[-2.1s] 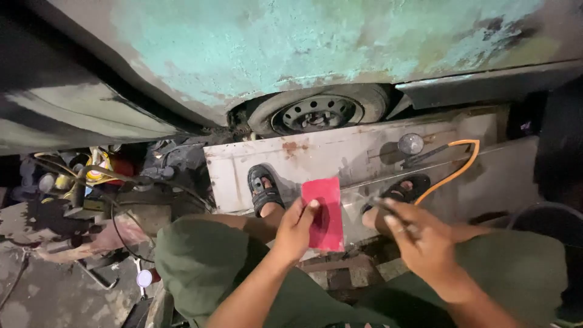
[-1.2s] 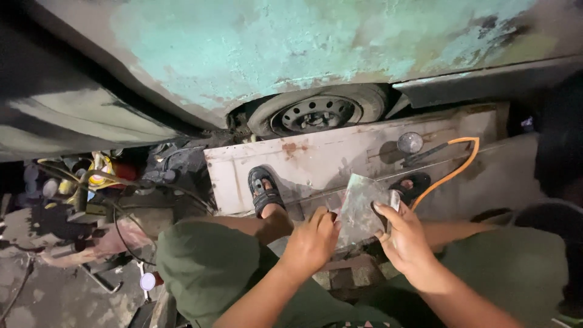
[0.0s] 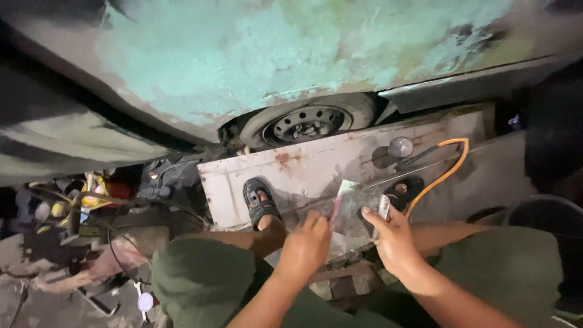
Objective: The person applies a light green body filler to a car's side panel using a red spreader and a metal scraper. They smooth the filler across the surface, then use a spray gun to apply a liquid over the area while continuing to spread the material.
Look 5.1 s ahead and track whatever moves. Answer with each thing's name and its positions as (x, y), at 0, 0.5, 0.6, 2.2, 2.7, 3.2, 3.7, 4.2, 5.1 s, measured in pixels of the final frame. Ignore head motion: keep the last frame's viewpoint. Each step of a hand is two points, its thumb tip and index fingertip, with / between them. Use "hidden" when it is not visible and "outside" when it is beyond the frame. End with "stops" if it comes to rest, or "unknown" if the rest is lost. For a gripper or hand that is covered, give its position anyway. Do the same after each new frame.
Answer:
red plastic spreader: (334, 212) (325, 231) (324, 224) hidden hidden (278, 180) (263, 159) (234, 103) (227, 81)
metal scraper: (358, 211) (429, 135) (436, 124) (412, 96) (414, 87) (405, 92) (406, 94) (385, 81) (374, 77)
right hand: (365, 211)/(374, 216) (437, 141)/(440, 142) (447, 130)/(447, 127) (427, 121)/(428, 94) (414, 87)/(423, 77) (410, 89)/(409, 89) (410, 100)/(411, 99) (390, 91)/(383, 85) (379, 59)/(383, 56)

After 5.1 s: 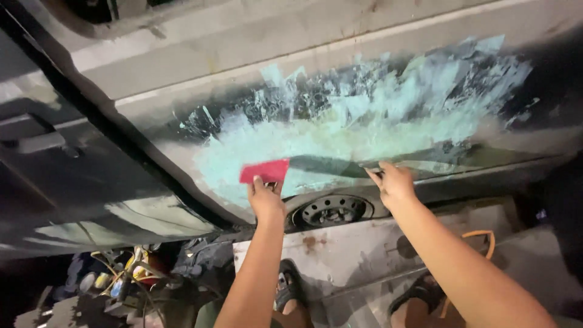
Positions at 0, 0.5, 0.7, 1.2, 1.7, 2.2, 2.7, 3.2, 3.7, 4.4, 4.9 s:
red plastic spreader: (264, 172) (342, 235) (341, 249) (335, 277) (363, 286) (340, 277) (314, 239) (303, 228) (226, 138) (223, 141) (244, 126)
metal scraper: (380, 170) (370, 224) (380, 227) (366, 274) (387, 261) (364, 266) (381, 275) (381, 193) (369, 231) (380, 254) (375, 262)
left hand: (259, 177)/(257, 175) (333, 248)/(340, 221) (323, 267)/(337, 241) (320, 271)/(330, 261) (346, 301)/(361, 274) (328, 273)/(335, 267) (310, 248)/(316, 225) (295, 230)/(296, 233) (227, 144)/(217, 143) (222, 144)/(216, 138) (222, 150)/(235, 130)
right hand: (382, 158)/(385, 155) (373, 222)/(388, 238) (385, 227)/(395, 237) (381, 311)/(362, 272) (392, 273)/(387, 274) (380, 278)/(362, 264) (387, 273)/(388, 276) (389, 196)/(399, 203) (375, 231)/(388, 244) (386, 253)/(387, 256) (381, 261)/(384, 259)

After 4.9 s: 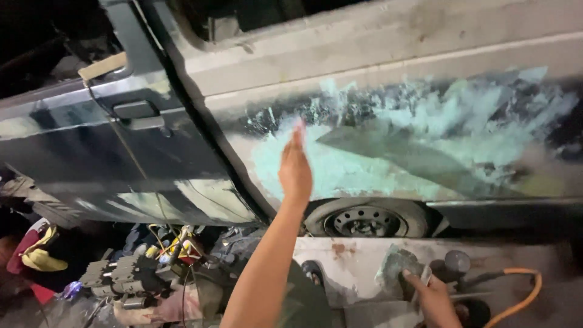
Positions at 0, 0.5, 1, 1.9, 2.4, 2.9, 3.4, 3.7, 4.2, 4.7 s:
red plastic spreader: (300, 130) (289, 141) (342, 160) (274, 156) (259, 166) (323, 173) (357, 254) (383, 275) (370, 290) (354, 266)
metal scraper: (401, 273) (416, 283) (405, 284) (433, 298) (432, 300) (421, 295) (424, 289) (407, 270) (409, 267) (417, 309)
left hand: (280, 147)/(291, 133) (297, 154)/(283, 142) (342, 170)/(340, 160) (269, 157)/(266, 163) (263, 170)/(256, 162) (312, 194)/(329, 173) (352, 254)/(354, 265) (367, 288)/(381, 264) (361, 281)/(366, 287) (341, 265)/(351, 263)
right hand: (406, 272)/(410, 273) (425, 278)/(429, 286) (411, 279)/(416, 289) (439, 296)/(441, 308) (441, 296)/(453, 316) (428, 294)/(439, 306) (446, 318)/(430, 291) (412, 278)/(422, 288) (417, 278)/(430, 290) (429, 321)/(429, 319)

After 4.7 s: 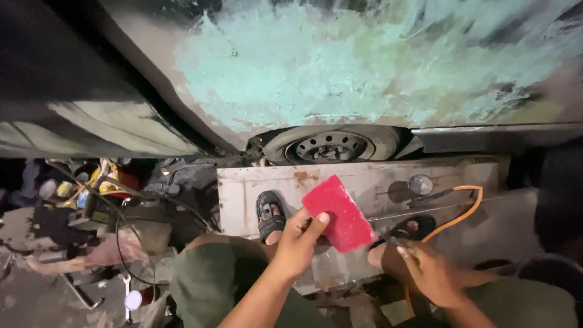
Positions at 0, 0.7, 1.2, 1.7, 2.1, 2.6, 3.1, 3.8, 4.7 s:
red plastic spreader: (338, 214) (342, 234) (329, 215) (322, 235) (313, 233) (332, 255) (348, 258) (357, 262) (377, 229)
metal scraper: (390, 240) (431, 211) (395, 243) (420, 220) (403, 260) (373, 322) (369, 308) (387, 231) (416, 241)
left hand: (324, 216)/(333, 210) (334, 234)/(331, 237) (315, 215)/(324, 206) (313, 237)/(329, 224) (314, 215)/(323, 229) (322, 237)/(347, 251) (357, 259)/(360, 242) (346, 239)/(347, 232) (355, 255)/(356, 237)
right hand: (402, 252)/(400, 247) (444, 223)/(444, 215) (397, 243)/(396, 241) (432, 226)/(430, 219) (416, 272)/(412, 274) outside/(368, 318) outside/(371, 305) (392, 245)/(388, 232) (405, 252)/(403, 244)

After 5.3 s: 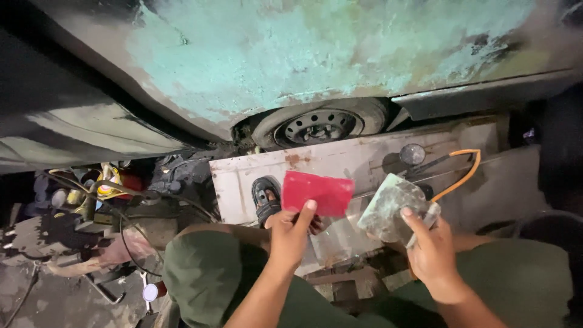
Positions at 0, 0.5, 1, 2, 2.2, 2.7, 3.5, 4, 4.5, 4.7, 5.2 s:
red plastic spreader: (317, 194) (334, 202) (338, 209) (344, 226) (340, 220) (330, 205) (323, 199) (333, 214) (334, 223) (349, 239) (337, 227)
metal scraper: (394, 210) (390, 206) (390, 208) (373, 212) (366, 212) (393, 209) (367, 224) (405, 211) (367, 238) (367, 220) (386, 220)
left hand: (312, 202)/(318, 222) (328, 211)/(337, 206) (337, 218)/(340, 216) (345, 245)/(340, 245) (348, 244)/(331, 255) (326, 222)/(333, 201) (320, 214)/(330, 193) (328, 208)/(323, 199) (330, 215)/(332, 224) (341, 224)/(345, 231) (320, 212)/(330, 215)
right hand: (406, 210)/(411, 217) (397, 206)/(412, 224) (396, 208)/(422, 229) (378, 209)/(378, 214) (372, 209)/(387, 223) (401, 206)/(399, 204) (369, 230)/(384, 243) (414, 214)/(411, 216) (387, 248)/(363, 236) (379, 234)/(365, 217) (393, 228)/(387, 216)

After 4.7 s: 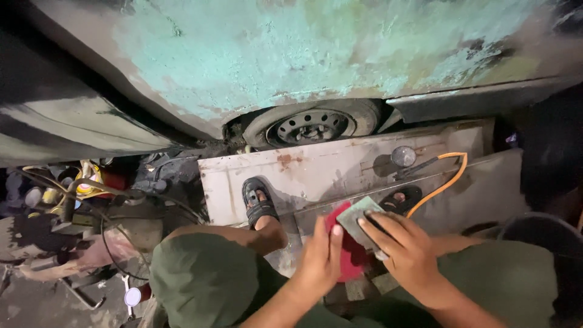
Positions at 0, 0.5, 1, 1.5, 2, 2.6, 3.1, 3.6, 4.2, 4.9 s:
red plastic spreader: (346, 243) (335, 231) (326, 228) (319, 221) (331, 233) (326, 229) (314, 214) (328, 207) stops
metal scraper: (364, 224) (383, 224) (373, 226) (360, 252) (366, 212) (368, 222) (368, 264) (375, 221) (354, 248) (355, 247)
left hand: (339, 228)/(342, 235) (318, 216)/(327, 219) (309, 211)/(315, 217) (310, 211)/(312, 215) (326, 219)/(322, 224) (322, 215)/(317, 221) (303, 211)/(304, 216) (314, 214)/(319, 201) (307, 208)/(310, 196) (310, 211)/(311, 199)
right hand: (377, 238)/(362, 221) (390, 232)/(384, 220) (367, 228)/(363, 212) (380, 264)/(367, 248) (377, 224)/(369, 211) (385, 235)/(376, 222) (370, 275)/(360, 263) (384, 233)/(377, 217) (362, 258)/(353, 242) (366, 258)/(357, 241)

